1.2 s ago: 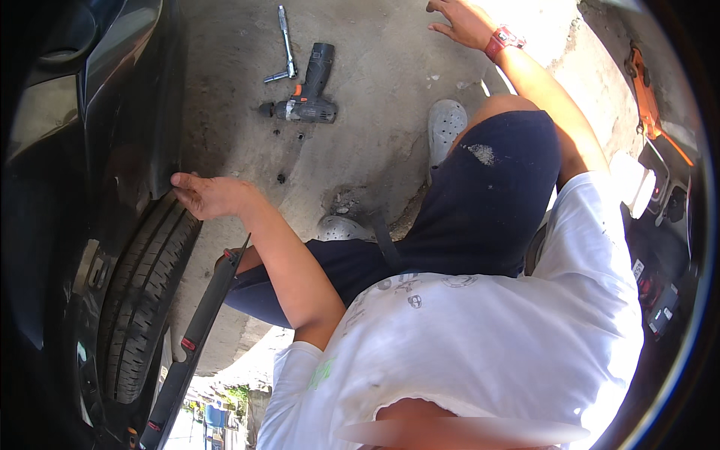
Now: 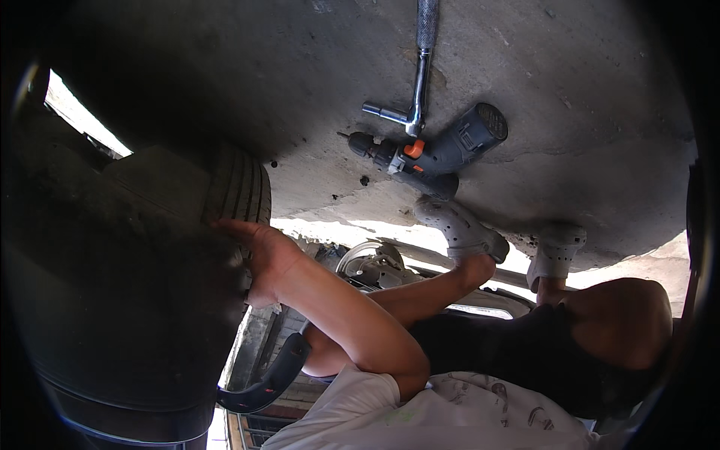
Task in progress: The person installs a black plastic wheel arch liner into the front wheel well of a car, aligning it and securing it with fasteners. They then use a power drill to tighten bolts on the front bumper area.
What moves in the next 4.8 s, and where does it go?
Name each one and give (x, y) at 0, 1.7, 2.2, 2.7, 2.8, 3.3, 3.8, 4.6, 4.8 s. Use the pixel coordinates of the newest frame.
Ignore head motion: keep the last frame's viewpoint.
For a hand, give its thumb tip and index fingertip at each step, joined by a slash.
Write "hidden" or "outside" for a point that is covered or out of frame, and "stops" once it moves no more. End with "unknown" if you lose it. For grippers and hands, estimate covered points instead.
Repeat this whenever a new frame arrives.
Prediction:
left hand: (216, 292)/(201, 260) (224, 296)/(216, 255) (212, 277)/(195, 239) (223, 289)/(199, 243) (214, 279)/(198, 235) (225, 232)/(225, 189) (221, 233)/(218, 184) (248, 251)/(217, 206) (249, 248)/(217, 200)
right hand: (577, 144)/(601, 73) (566, 291)/(579, 288) unknown

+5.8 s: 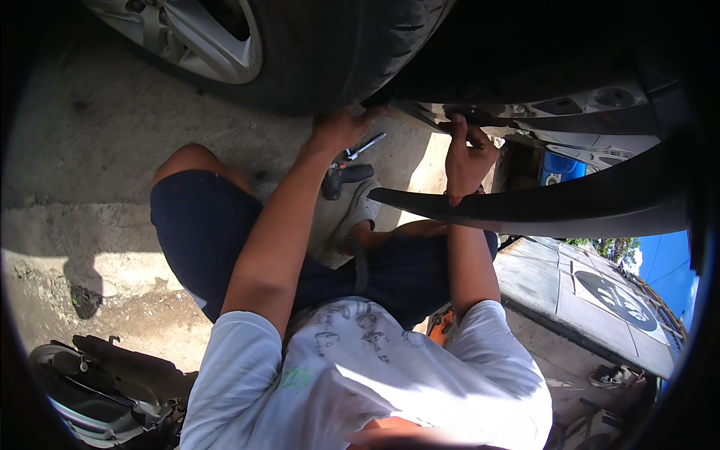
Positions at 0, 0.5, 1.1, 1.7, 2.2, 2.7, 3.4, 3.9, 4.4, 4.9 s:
left hand: (383, 112)/(358, 83) (468, 114)/(457, 83) (469, 109)/(461, 89) (505, 90)/(499, 71) (526, 116)/(510, 82) (520, 111)/(503, 78) (463, 113)/(458, 96) (468, 116)/(464, 94) (477, 108)/(469, 78) (481, 112)/(471, 94)
right hand: (455, 117)/(452, 120) (458, 119)/(457, 123) (467, 123)/(463, 131) (522, 125)/(519, 135) (521, 116)/(516, 131) (560, 107)/(557, 130) (490, 114)/(496, 121) (488, 113)/(487, 117) (502, 123)/(502, 126) (500, 120)/(500, 123)

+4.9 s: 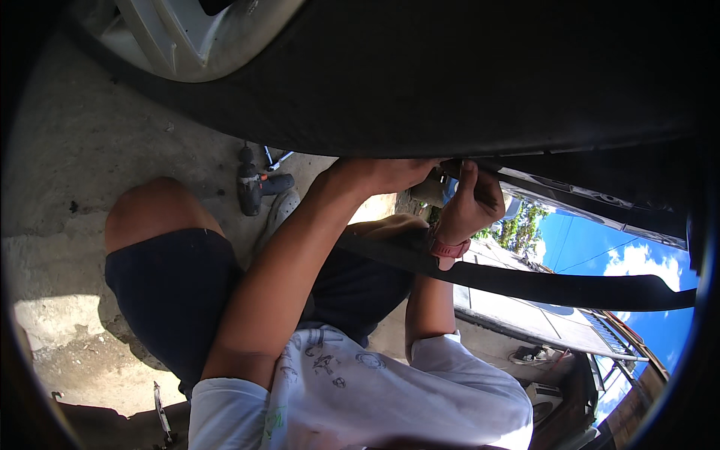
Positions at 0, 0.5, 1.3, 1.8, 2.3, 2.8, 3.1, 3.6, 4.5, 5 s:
thin metal pin: hidden hidden hidden (271, 153) (415, 137) hidden hidden hidden (448, 152) (449, 156)
left hand: (459, 160)/(444, 132) (451, 152)/(438, 115) (225, 170)/(218, 156) (286, 152)/(279, 144) (451, 136)/(452, 122) (450, 134)/(452, 124) (450, 134)/(458, 130) (444, 136)/(457, 133) (449, 136)/(447, 129) (453, 140)/(456, 133)
right hand: (465, 162)/(464, 163) (467, 153)/(463, 157) (459, 149)/(457, 152) (454, 148)/(451, 153) (454, 147)/(449, 152) (450, 144)/(447, 151) (453, 146)/(448, 151) (453, 147)/(448, 152) stops

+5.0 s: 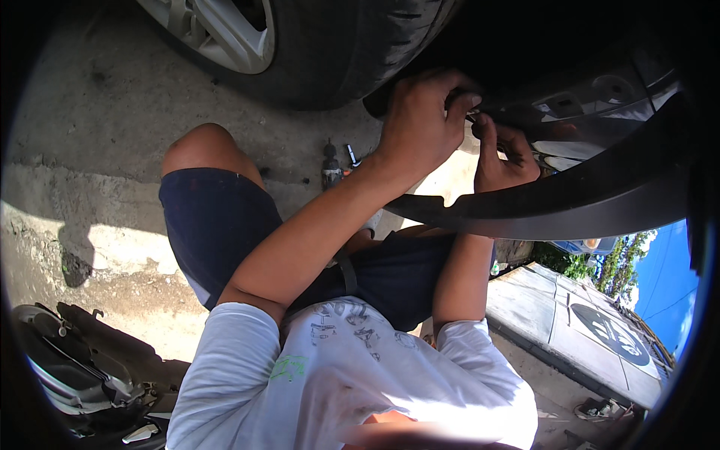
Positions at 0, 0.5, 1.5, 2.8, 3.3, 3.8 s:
thin metal pin: (470, 115) (465, 115) hidden (78, 209) (61, 221) (78, 197)
left hand: (469, 98)/(472, 93) (464, 108)/(467, 93) (346, 152)/(342, 133) (56, 217)/(59, 194) (53, 232)/(54, 213) (56, 196)/(63, 165)
right hand: (484, 118)/(485, 123) (485, 117)/(486, 123) (480, 151)/(485, 148) (227, 124)/(221, 103) (222, 126)/(219, 117) (179, 182)/(172, 177)

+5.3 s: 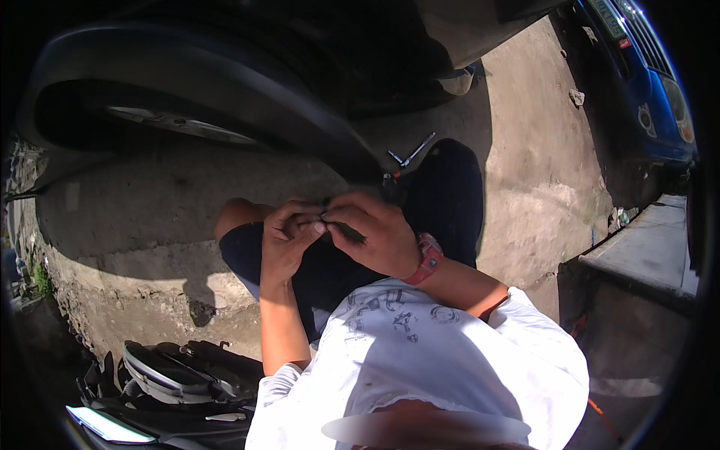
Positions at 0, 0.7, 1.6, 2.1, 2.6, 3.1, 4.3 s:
small black plastic clip: (325, 209) (352, 203) hidden hidden hidden hidden hidden
small black plastic clip: (325, 209) (349, 207) hidden hidden hidden hidden hidden
left hand: (322, 227)/(317, 208) (345, 209)/(343, 199) (229, 200)/(214, 189) (229, 274)/(218, 271) (222, 227)/(206, 226) (252, 68)/(227, 68) (276, 1)/outside
right hand: (334, 230)/(330, 218) (360, 216)/(359, 204) (327, 125)/(318, 34) (322, 184)/(277, 72) (429, 103)/(421, 27) outside outside

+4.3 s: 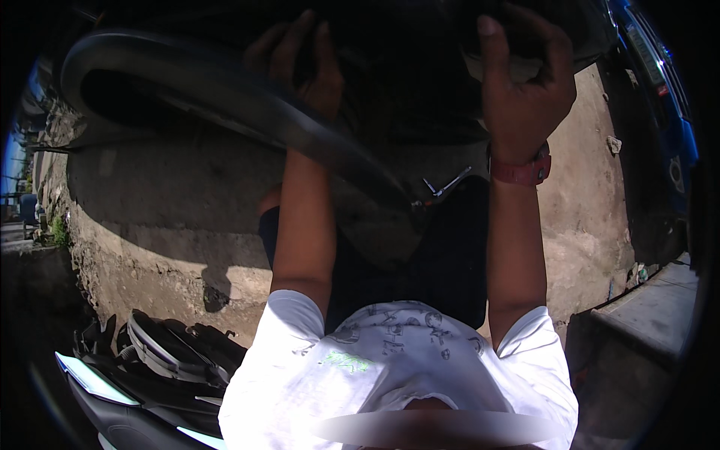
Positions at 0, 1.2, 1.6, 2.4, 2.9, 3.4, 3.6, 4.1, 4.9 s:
left hand: (329, 30)/(315, 21) (307, 36)/(301, 8) (265, 20)/outside (270, 77)/(273, 57) (302, 218)/(284, 202) (302, 217)/(286, 204) (304, 224)/(291, 213) (477, 209)/(448, 190) outside
right hand: (488, 21)/(512, 9) (507, 81)/(527, 57) (485, 217)/(496, 206) (468, 212)/(477, 199) (500, 167)/(511, 150) (629, 45)/(602, 23) (629, 49)/(601, 21) (569, 29)/(607, 32) (598, 323)/(607, 303)

